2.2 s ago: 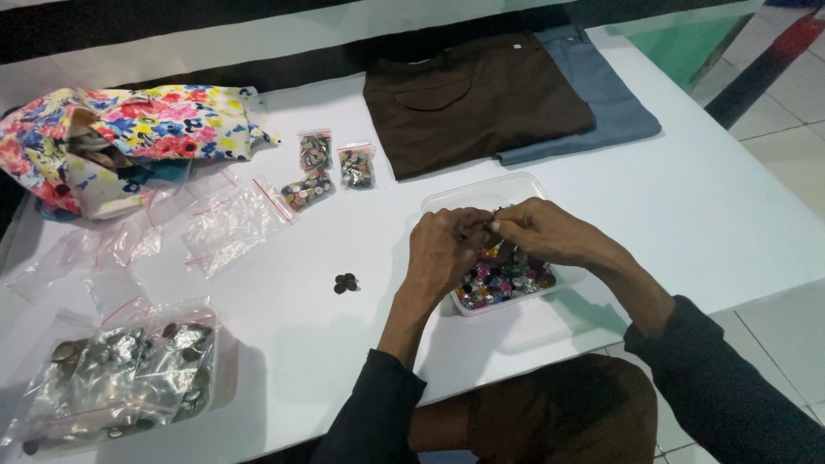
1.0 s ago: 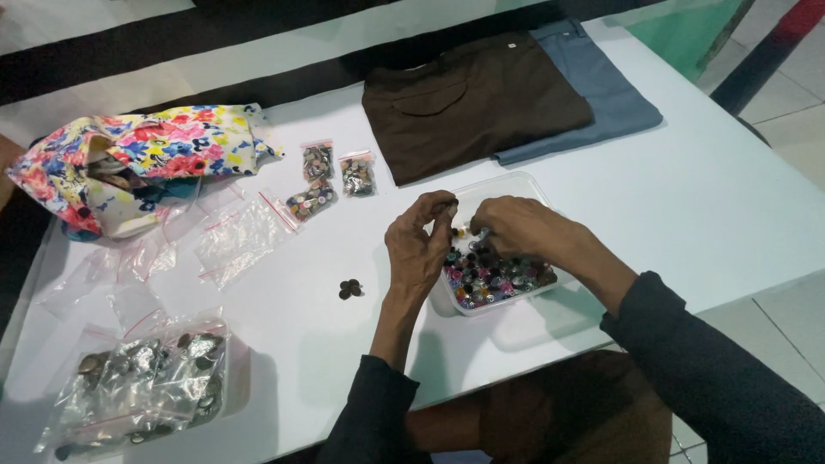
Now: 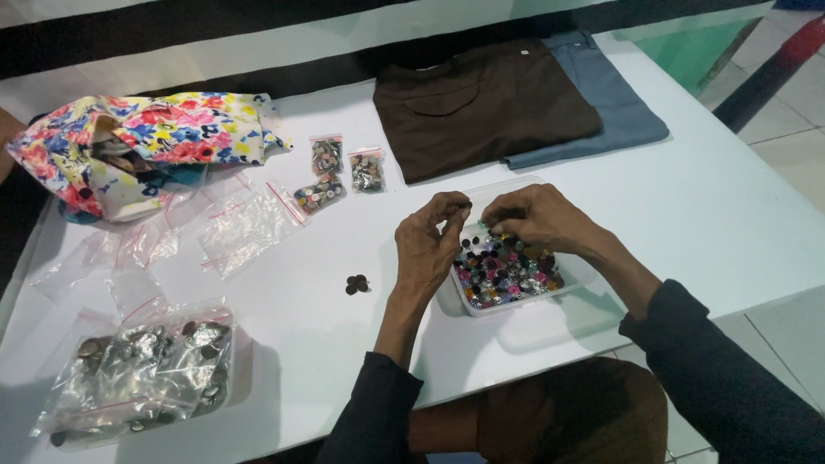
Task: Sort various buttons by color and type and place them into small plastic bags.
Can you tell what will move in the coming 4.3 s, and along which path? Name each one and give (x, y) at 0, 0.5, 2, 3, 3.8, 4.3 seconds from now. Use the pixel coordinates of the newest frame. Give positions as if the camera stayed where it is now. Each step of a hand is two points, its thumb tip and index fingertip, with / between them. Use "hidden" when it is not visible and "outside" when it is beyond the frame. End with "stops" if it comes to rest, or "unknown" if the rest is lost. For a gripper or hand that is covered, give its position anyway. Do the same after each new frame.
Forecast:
dark round button: (467, 208) (472, 206) (338, 293) (330, 297) stops
dark round button: (485, 218) (487, 211) (352, 289) stops
left hand: (467, 209)/(470, 199) (470, 211)/(474, 200) (341, 294)/(341, 286) (336, 298)/(330, 288) stops
right hand: (495, 229)/(482, 221) (493, 215)/(482, 204) (363, 286)/(361, 279) stops

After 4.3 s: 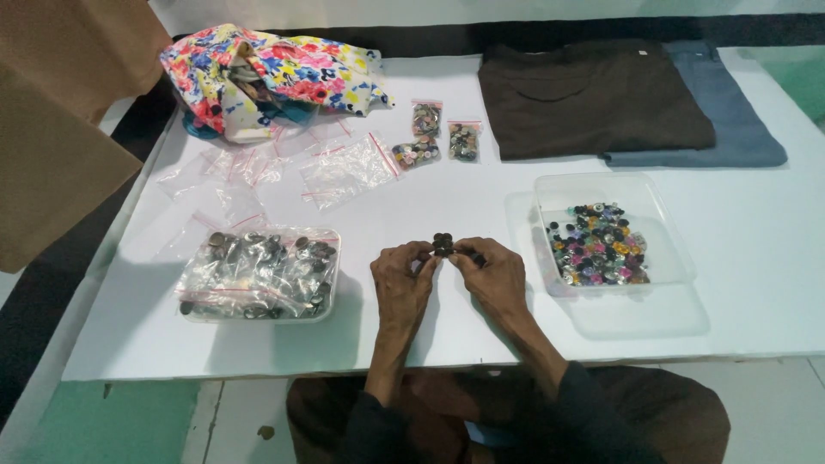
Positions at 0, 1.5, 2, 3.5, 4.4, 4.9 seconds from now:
dark round button: (438, 253) (467, 270) stops
dark round button: (447, 253) (476, 270) stops
left hand: (439, 257)/(432, 247) (550, 230)/(561, 212) (562, 235)/(571, 229) (559, 233)/(560, 232) stops
right hand: (455, 256)/(457, 245) (563, 234)/(561, 234) (578, 238)/(573, 240) (594, 254)/(586, 237) (580, 292)/(558, 288) (613, 285)/(598, 270)

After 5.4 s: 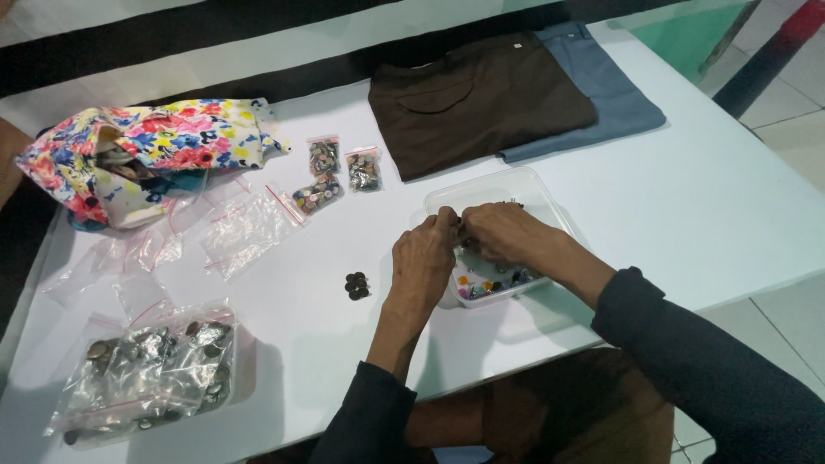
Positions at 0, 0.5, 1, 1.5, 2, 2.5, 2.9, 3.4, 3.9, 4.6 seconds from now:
dark round button: hidden hidden hidden hidden hidden (463, 208) (374, 281) (369, 292) (363, 299) (371, 309)
dark round button: hidden hidden hidden hidden (472, 226) (468, 208) (392, 274) (380, 291) (380, 292) hidden
left hand: (450, 232)/(450, 230) (450, 231)/(454, 230) (450, 231)/(455, 230) (452, 230)/(457, 227) (454, 230)/(459, 227) (456, 223)/(461, 217) (366, 288)/(368, 284) (362, 300)/(360, 292) (361, 306)/(357, 293) (322, 312)/(319, 295)
right hand: (478, 236)/(477, 235) (478, 226)/(468, 231) (485, 246)/(476, 243) (475, 238)/(483, 235) (482, 227)/(469, 228) (474, 212)/(461, 204) (397, 278)/(384, 274) (377, 297)/(375, 290) (377, 299)/(377, 287) (346, 292)/(349, 284)

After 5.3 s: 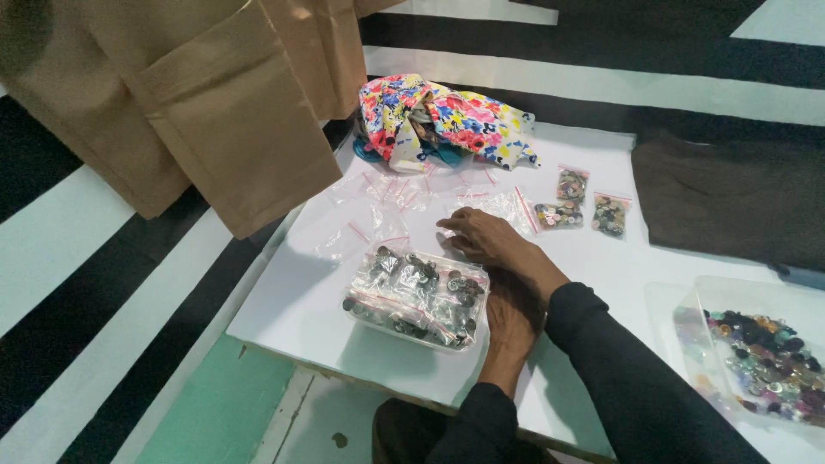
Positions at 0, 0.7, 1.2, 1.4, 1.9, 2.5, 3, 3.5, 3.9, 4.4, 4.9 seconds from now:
small clear zip bag: hidden (446, 227) (454, 219) (468, 220) (520, 225) (587, 260) (606, 275) (616, 293) (601, 286) (620, 305) (611, 327)
left hand: (539, 279)/(521, 271) (531, 286)/(517, 263) (520, 267)/(494, 239) (520, 265)/(494, 238) (542, 257)/(507, 230) (594, 272)/(589, 267) (643, 293)/(617, 271) (633, 301)/(631, 300) (608, 299)/(618, 294) (619, 330)/(634, 308) (607, 335)/(601, 332)
right hand: (448, 240)/(438, 227) (459, 226)/(456, 221) (478, 204)/(475, 202) (499, 189)/(495, 188) (546, 210)/(547, 203) (624, 278)/(614, 273) (645, 292)/(641, 293) (643, 318)/(634, 323) (639, 323)/(615, 309) (653, 328)/(632, 318) (647, 340)/(618, 325)

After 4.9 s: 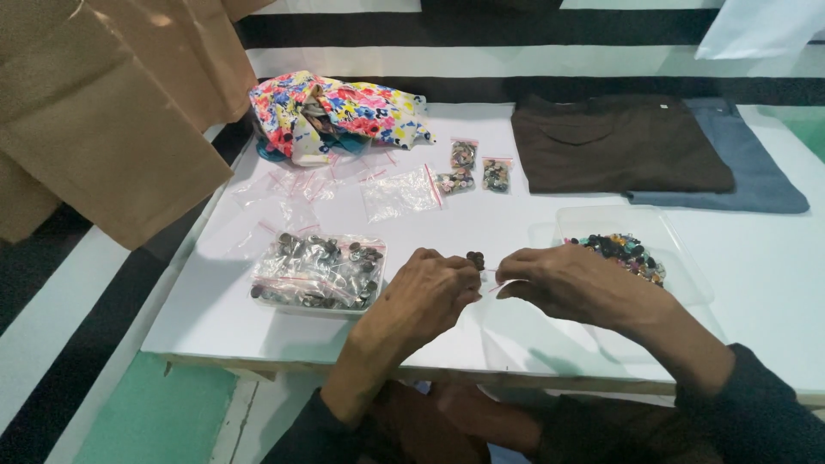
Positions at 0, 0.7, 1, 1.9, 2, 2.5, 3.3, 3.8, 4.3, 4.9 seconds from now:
small clear zip bag: (482, 286) (429, 275) (440, 281) (432, 274) (432, 275) (434, 275) (425, 274) (427, 276) (426, 274) (420, 272)
cluster of dark buttons: (476, 259) (476, 259) (474, 256) (468, 250) (468, 250) (468, 250) (471, 253) (462, 251) (422, 288) (415, 285)
left hand: (479, 293)/(478, 292) (426, 263)/(432, 259) (436, 269)/(445, 258) (431, 261)/(433, 261) (433, 262)/(433, 262) (433, 259)/(434, 260) (423, 258)/(423, 261) (426, 260)/(427, 262) (426, 259)/(427, 261) (419, 259)/(417, 261)
right hand: (510, 290)/(487, 283) (485, 262)/(474, 250) (483, 272)/(476, 252) (487, 260)/(485, 252) (478, 254)/(475, 244) (463, 241)/(455, 234) (482, 268)/(475, 262) (462, 246)/(457, 238) (447, 246)/(438, 240) (459, 266)/(454, 260)

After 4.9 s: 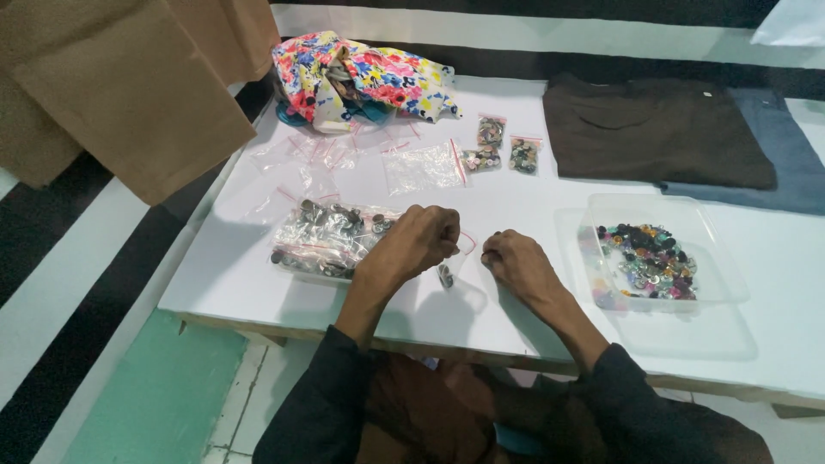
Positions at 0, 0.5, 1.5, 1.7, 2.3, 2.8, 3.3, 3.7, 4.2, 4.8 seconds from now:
small clear zip bag: (451, 262) (468, 261) (457, 257) (457, 258) (461, 258) (470, 252) (474, 260) (476, 264) (460, 229) (369, 257)
cluster of dark buttons: (445, 276) (462, 276) (451, 271) (452, 271) (454, 271) (469, 268) (475, 273) (477, 278) (466, 244) (378, 229)
left hand: (451, 248)/(448, 250) (463, 247)/(466, 248) (452, 245)/(451, 246) (449, 246)/(452, 246) (453, 248)/(455, 246) (471, 247)/(463, 214) (474, 254)/(473, 243) (475, 252)/(479, 245) (441, 220)/(442, 219) (357, 271)/(358, 280)
right hand: (487, 256)/(482, 249) (493, 236)/(488, 225) (504, 243)/(500, 237) (505, 231)/(503, 222) (478, 232)/(471, 213) (483, 248)/(481, 208) (494, 246)/(483, 236) (492, 251)/(481, 245) (470, 239)/(465, 223) (364, 219)/(361, 207)

